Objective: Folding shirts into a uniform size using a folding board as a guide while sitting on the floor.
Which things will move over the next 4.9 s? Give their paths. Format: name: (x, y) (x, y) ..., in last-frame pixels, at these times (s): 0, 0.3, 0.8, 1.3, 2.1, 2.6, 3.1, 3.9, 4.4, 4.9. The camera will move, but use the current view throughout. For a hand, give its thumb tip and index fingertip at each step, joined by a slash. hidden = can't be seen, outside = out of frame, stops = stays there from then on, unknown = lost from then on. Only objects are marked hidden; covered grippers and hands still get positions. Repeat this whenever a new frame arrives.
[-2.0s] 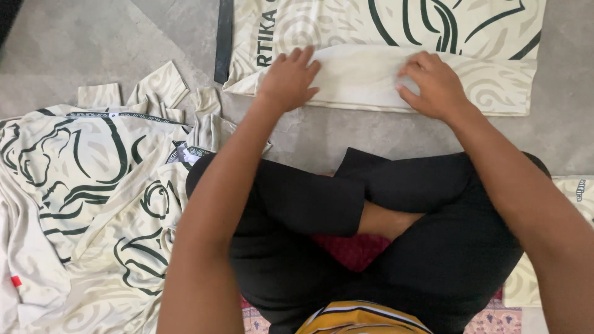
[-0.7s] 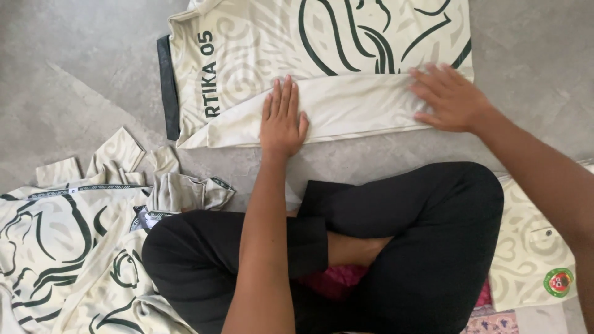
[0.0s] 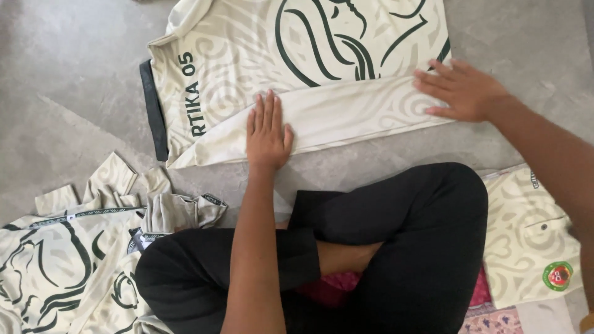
cream long-sleeved shirt with dark green collar and print: (302, 63) (307, 65) (312, 64) (313, 65) (315, 65) (313, 67) (313, 68) (313, 64) (315, 59) (309, 58)
right hand: (431, 113)/(417, 82) (392, 119)/(387, 84) (391, 126)/(380, 99) (444, 87)/(445, 79) (444, 86)/(443, 83) (432, 94)/(441, 90) (449, 84)/(451, 70) (421, 113)/(420, 80) (348, 105)/(343, 79) (331, 134)/(316, 111)

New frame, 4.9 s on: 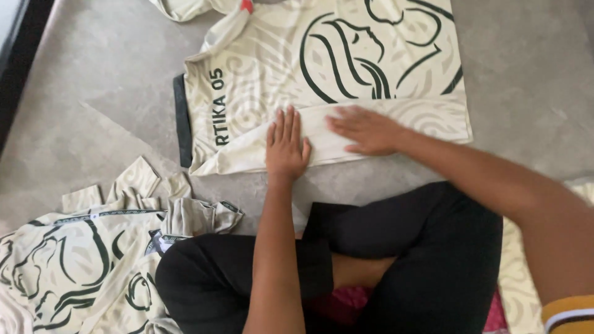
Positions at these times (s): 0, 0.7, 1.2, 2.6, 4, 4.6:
cream long-sleeved shirt with dark green collar and print: (327, 78) (325, 78) (320, 79) (302, 74) (302, 72) (297, 75)
left hand: (306, 141)/(296, 113) (306, 133)/(294, 105) (304, 131)/(294, 103) (196, 151)/(192, 162) (188, 146)/(186, 143) (182, 143)/(171, 132)
right hand: (345, 149)/(331, 127) (332, 132)/(326, 100) (294, 135)/(296, 102) (288, 138)/(290, 105) (289, 133)/(290, 102) (287, 136)/(286, 105)

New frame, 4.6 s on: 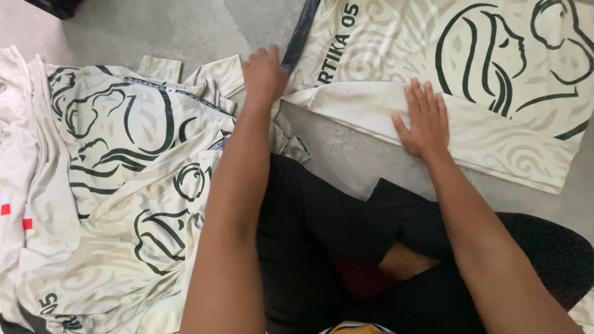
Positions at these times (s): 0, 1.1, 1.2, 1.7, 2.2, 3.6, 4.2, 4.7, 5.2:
cream long-sleeved shirt with dark green collar and print: (444, 61) (451, 65) (451, 67) (455, 74) (463, 78) (464, 80) (461, 81) (468, 93) (476, 92)
left hand: (278, 70)/(274, 54) (403, 119)/(404, 84) (403, 120)/(404, 86) (403, 118)/(407, 85) (392, 127)/(412, 90) (305, 112)/(314, 107) (312, 112)/(318, 114) (321, 139)/(332, 118) (357, 147)/(368, 139)
right hand: (396, 116)/(409, 86) (396, 122)/(408, 87) (404, 126)/(412, 93) (538, 166)/(549, 134) (526, 163)/(542, 130) (483, 185)/(485, 171) (486, 178)/(486, 175) (481, 185)/(489, 181) (445, 187)/(445, 173)

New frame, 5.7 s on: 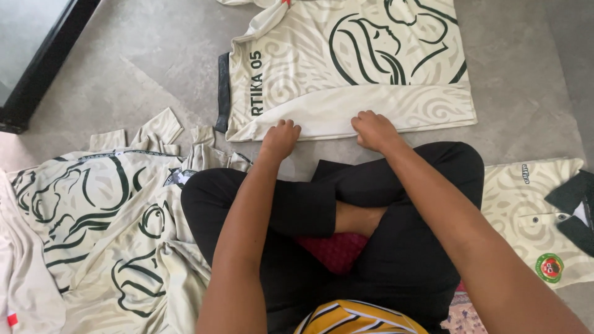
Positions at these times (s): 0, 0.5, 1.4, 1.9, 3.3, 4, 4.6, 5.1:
cream long-sleeved shirt with dark green collar and print: (348, 69) (348, 66) (350, 75) (349, 76) (341, 79) (346, 94) (341, 106) (345, 94)
left hand: (288, 137)/(292, 133) (286, 137)/(290, 133) (287, 144)/(290, 140) (282, 146)/(286, 144) (260, 18)/outside (266, 74)/(265, 66) (271, 67)/(252, 63) (303, 118)/(308, 121)
right hand: (362, 134)/(361, 130) (361, 134)/(362, 132) (365, 147)/(363, 145) (363, 150)/(363, 149) (417, 18)/(415, 14) (433, 78)/(431, 73) (410, 85)/(415, 82) (329, 118)/(322, 105)

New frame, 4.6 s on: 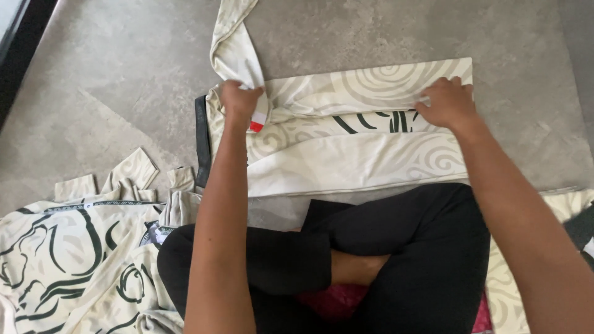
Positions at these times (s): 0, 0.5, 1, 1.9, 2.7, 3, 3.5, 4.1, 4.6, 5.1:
cream long-sleeved shirt with dark green collar and print: (340, 130) (345, 130) (345, 127) (343, 127) (352, 129) (345, 128) (339, 128) (341, 127) (342, 127) (337, 127)
left hand: (259, 89)/(236, 84) (298, 158)/(304, 160) (279, 142)/(269, 116) (202, 85)/(210, 89) (222, 98)/(202, 81) (206, 89)/(191, 83) (250, 100)/(247, 84) (213, 99)/(215, 83) (196, 97)/(195, 85) (285, 101)/(279, 83)
right hand: (418, 104)/(424, 99) (328, 158)/(319, 144) (340, 157)/(340, 154) (383, 87)/(389, 65) (441, 76)/(440, 62) (452, 75)/(455, 61) (396, 80)/(402, 58) (408, 74)/(415, 53) (418, 73)/(427, 53) (347, 91)/(348, 66)

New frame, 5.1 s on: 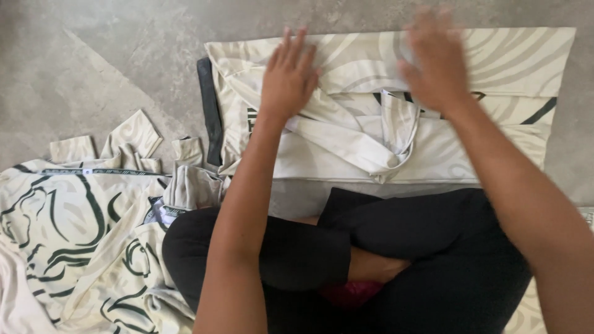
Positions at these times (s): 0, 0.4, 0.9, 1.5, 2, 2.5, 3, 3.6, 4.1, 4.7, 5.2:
left hand: (318, 70)/(312, 46) (325, 79)/(321, 44) (262, 52)/(244, 28) (281, 61)/(273, 36) (281, 62)/(273, 35) (281, 68)/(273, 41) (283, 64)/(275, 38) (285, 64)/(277, 38) (280, 66)/(271, 39) (264, 71)/(259, 49) (277, 125)/(277, 106)
right hand: (401, 63)/(407, 27) (377, 78)/(377, 46) (506, 42)/(529, 14) (449, 60)/(452, 29) (445, 51)/(462, 17) (471, 66)/(482, 37) (431, 66)/(444, 32) (528, 44)/(564, 22) (356, 99)/(355, 63) (360, 93)/(359, 60) (392, 158)/(408, 149)

